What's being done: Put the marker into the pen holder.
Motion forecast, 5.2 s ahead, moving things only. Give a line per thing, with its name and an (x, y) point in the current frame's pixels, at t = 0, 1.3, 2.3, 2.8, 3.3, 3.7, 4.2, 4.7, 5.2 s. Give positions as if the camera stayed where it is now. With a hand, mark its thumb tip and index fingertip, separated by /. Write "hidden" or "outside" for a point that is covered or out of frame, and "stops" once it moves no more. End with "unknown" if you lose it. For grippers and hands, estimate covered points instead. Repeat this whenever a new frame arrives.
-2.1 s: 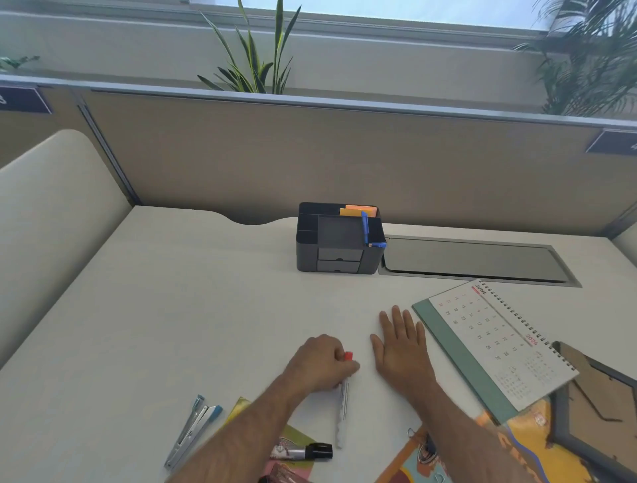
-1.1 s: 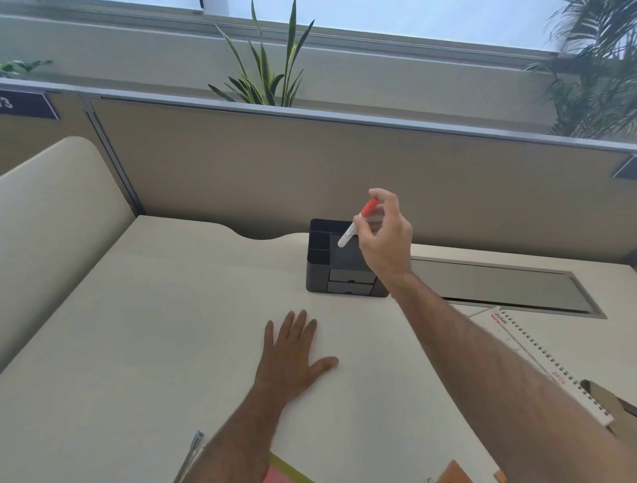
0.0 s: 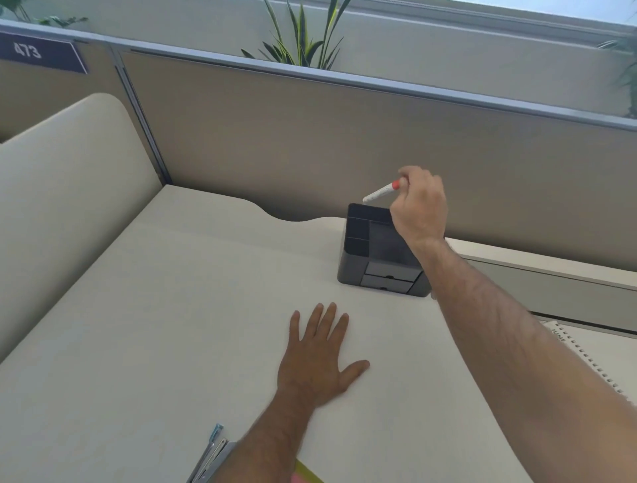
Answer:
white marker with red cap: (384, 190) (395, 217) stops
white marker with black cap: outside outside (391, 282) (378, 186) (371, 204) (378, 212) (386, 223) stops
clear tube with green cap: hidden hidden hidden hidden hidden hidden outside outside (375, 415)
left hand: (364, 359)/(342, 318) (364, 362)/(344, 315) (391, 290)/(388, 271) (378, 183)/(374, 161) (369, 199)/(363, 200) (373, 221)/(366, 216) outside outside (387, 390)/(380, 382)
right hand: (410, 182)/(401, 179) outside (403, 322)/(412, 302) (393, 374)/(399, 352) (393, 374)/(398, 353) (393, 372)/(397, 348) (397, 399)/(404, 353) (397, 405)/(405, 359) (406, 401)/(404, 360)

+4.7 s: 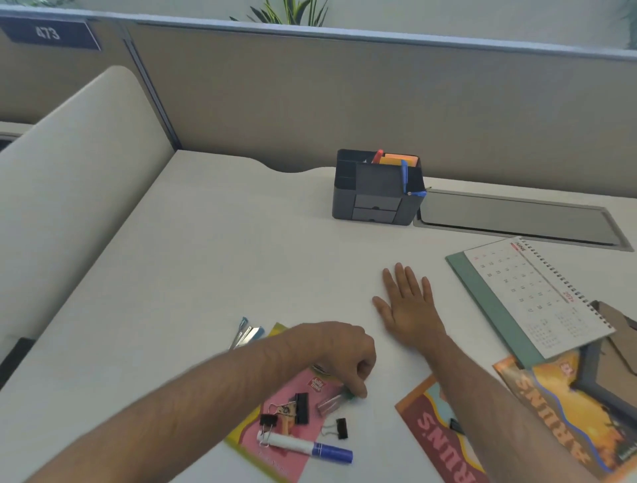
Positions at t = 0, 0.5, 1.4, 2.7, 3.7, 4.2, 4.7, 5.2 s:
clear tube with green cap: (336, 400) (361, 298) (357, 163) (348, 187) stops
white marker with blue cap: (305, 447) (305, 447) (305, 447) (305, 447) (367, 268) (339, 179) (350, 120) (351, 143)
left hand: (366, 394)/(355, 379) (370, 281)/(365, 278) (344, 274)/(329, 243) (340, 289)/(325, 260) (348, 296)/(342, 261) (348, 185)/(337, 141) (353, 119)/(348, 100) (353, 142)/(351, 134)
right hand: (381, 298)/(389, 269) (384, 287)/(385, 264) (353, 171)/(353, 146) (335, 437)/(340, 416) (363, 262)/(371, 262) (365, 227)/(372, 223) (369, 279)/(374, 267) (369, 279)/(375, 267)

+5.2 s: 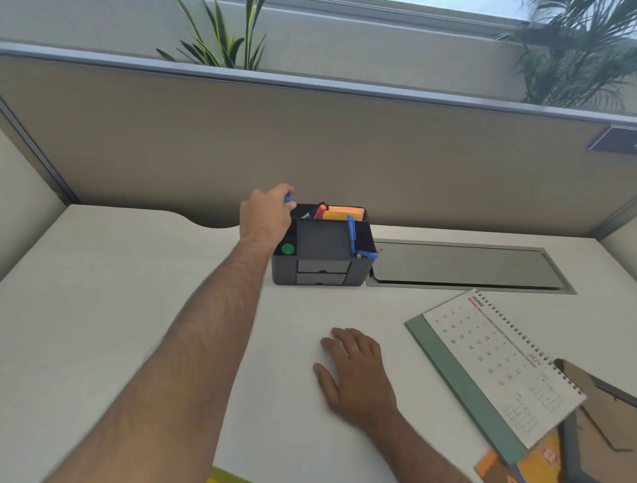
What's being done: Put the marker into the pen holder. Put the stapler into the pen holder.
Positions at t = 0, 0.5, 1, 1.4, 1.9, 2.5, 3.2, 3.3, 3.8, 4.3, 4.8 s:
white marker with blue cap: (288, 198) (259, 217) stops
silver and blue stapler: outside outside outside outside outside (273, 317) (298, 215) (297, 216) (292, 224) (284, 229) (283, 230)
left hand: (290, 198)/(288, 188) (286, 229)/(277, 209) (299, 367)/(286, 340) (201, 428)/(168, 416) (172, 457)/(158, 434) (280, 335)/(277, 301) (283, 351)/(264, 319) stops
right hand: (321, 366)/(327, 346) (321, 365)/(327, 347) (323, 372)/(327, 349) (321, 376)/(326, 341) (319, 379)/(324, 343) (266, 340)/(272, 282) (289, 228)/(294, 202) (289, 228)/(294, 203) (279, 240)/(292, 223) (282, 238)/(292, 221) (319, 287)/(321, 286)

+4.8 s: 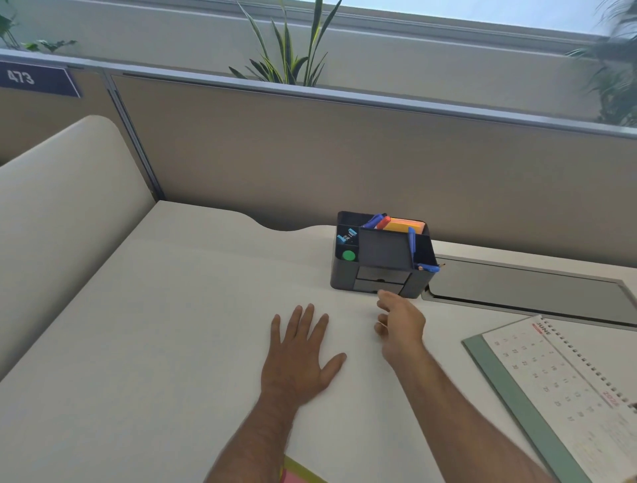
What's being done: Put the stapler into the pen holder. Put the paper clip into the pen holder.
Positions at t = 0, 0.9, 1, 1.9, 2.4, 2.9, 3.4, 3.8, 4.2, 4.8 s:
large black binder clip: outside outside outside outside outside outside outside (377, 388) hidden hidden
small black binder clip: hidden hidden hidden hidden hidden outside outside outside outside (398, 440)
left hand: (339, 354)/(323, 319) (340, 353)/(322, 319) (341, 352)/(322, 318) (340, 353)/(323, 318) (339, 355)/(322, 317) (323, 380)/(316, 340) (319, 399)/(319, 374) (367, 400)/(369, 391) unknown
right hand: (379, 294)/(381, 294) (377, 269)/(369, 280) (379, 275)/(372, 285) (379, 280)/(370, 293) (375, 325)/(372, 333) outside outside (377, 433)/(386, 387) unknown

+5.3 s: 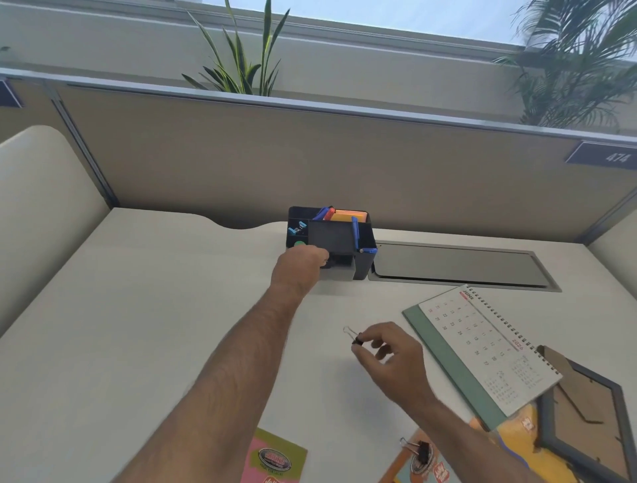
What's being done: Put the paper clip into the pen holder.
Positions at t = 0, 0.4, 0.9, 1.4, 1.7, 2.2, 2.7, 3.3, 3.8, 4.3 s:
small black binder clip: (355, 339) (360, 293) (344, 263) (336, 268) hidden hidden hidden hidden hidden hidden
small black binder clip: outside outside outside outside outside outside (298, 362) (340, 258) hidden hidden
left hand: (317, 262)/(321, 255) (319, 270)/(332, 257) (307, 274)/(307, 273) (264, 438)/(259, 419) outside outside (308, 367)/(291, 358) (315, 377)/(295, 340) stops
right hand: (358, 348)/(360, 343) (357, 299)/(362, 298) (344, 264)/(348, 262) (342, 265)/(341, 264) (336, 294)/(334, 291) (313, 384)/(309, 383) (308, 360)/(311, 349) (350, 255)/(341, 252) (351, 275)/(344, 265) (412, 451)/(416, 428)

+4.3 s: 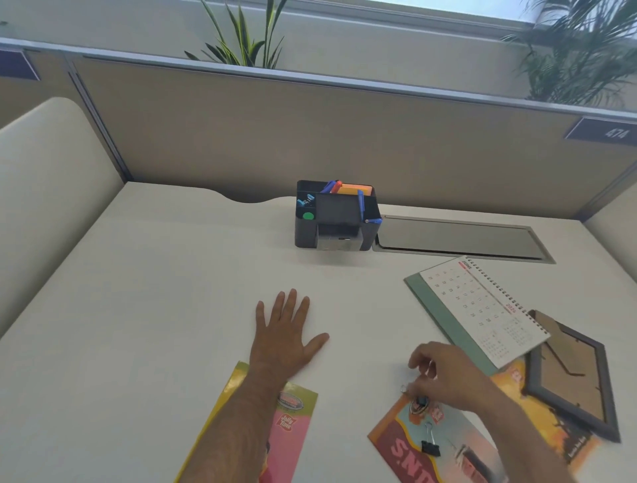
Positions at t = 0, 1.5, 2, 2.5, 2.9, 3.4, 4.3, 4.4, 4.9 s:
small black binder clip: (430, 447) (430, 447) (415, 417) (401, 384) (385, 317) (366, 260) (346, 237) (346, 239) hidden
left hand: (323, 332)/(303, 300) (333, 222)/(327, 224) (333, 238)/(329, 232) (357, 248)/(342, 242) (365, 252)/(359, 250) (358, 251)/(356, 247) (333, 240)/(340, 231) (332, 242)/(339, 231) (335, 229)/(327, 223)
right hand: (411, 393)/(415, 374) (426, 441)/(423, 404) (422, 418)/(415, 414) (404, 391)/(396, 391) (387, 324)/(388, 318) (369, 268)/(370, 264) (362, 312)/(370, 299) stops

